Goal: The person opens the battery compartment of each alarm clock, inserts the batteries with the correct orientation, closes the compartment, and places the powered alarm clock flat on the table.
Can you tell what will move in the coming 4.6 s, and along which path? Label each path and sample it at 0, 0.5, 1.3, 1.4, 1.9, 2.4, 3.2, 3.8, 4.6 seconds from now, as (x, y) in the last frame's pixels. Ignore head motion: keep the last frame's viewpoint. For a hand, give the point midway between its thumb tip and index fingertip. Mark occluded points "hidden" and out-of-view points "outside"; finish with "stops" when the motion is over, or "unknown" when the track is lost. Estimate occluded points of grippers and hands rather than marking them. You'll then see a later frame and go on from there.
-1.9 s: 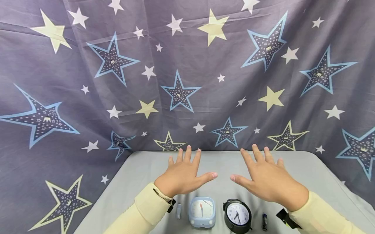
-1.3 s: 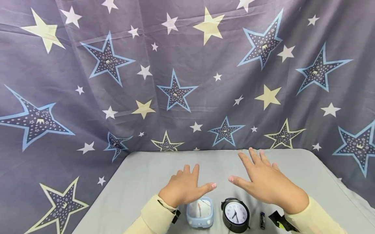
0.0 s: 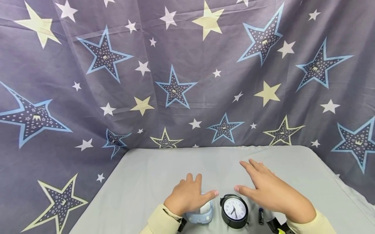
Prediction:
left hand: (203, 183) (203, 188) (205, 193) (206, 193) (206, 197) (206, 199) (204, 198) (203, 196) (202, 193)

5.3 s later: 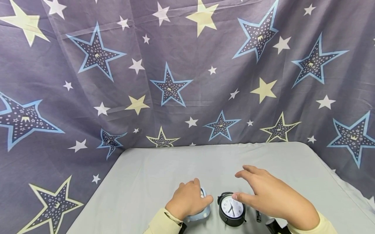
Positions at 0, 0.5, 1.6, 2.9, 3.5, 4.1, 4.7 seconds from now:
light blue square alarm clock: (200, 208) (202, 206) (203, 203) (204, 200) stops

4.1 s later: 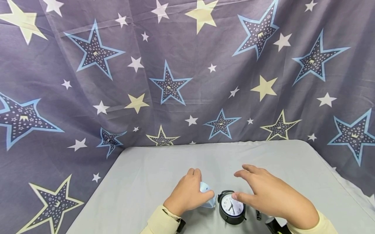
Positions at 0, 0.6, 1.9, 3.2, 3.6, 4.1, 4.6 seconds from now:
light blue square alarm clock: (206, 196) (206, 199) (203, 201) (206, 201) (206, 201) (205, 205) (206, 205)
left hand: (200, 187) (201, 192) (197, 195) (201, 199) (200, 198) (199, 202) (199, 203)

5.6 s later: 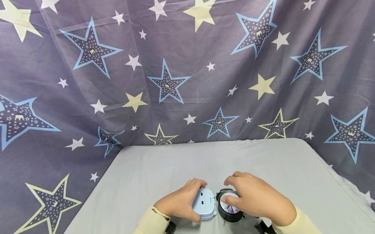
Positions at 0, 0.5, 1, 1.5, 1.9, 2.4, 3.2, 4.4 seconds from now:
right hand: (218, 192) (212, 199) (210, 203) (208, 202) (208, 201) (207, 201) stops

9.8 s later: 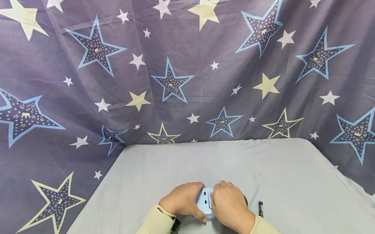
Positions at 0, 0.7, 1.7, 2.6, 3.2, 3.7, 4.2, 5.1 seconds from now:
light blue battery cover: (211, 201) (211, 202) (211, 208) (213, 216) (216, 226) (216, 228) stops
right hand: (210, 195) (210, 196) (210, 201) (211, 208) (215, 218) (217, 221) (217, 225) (222, 228)

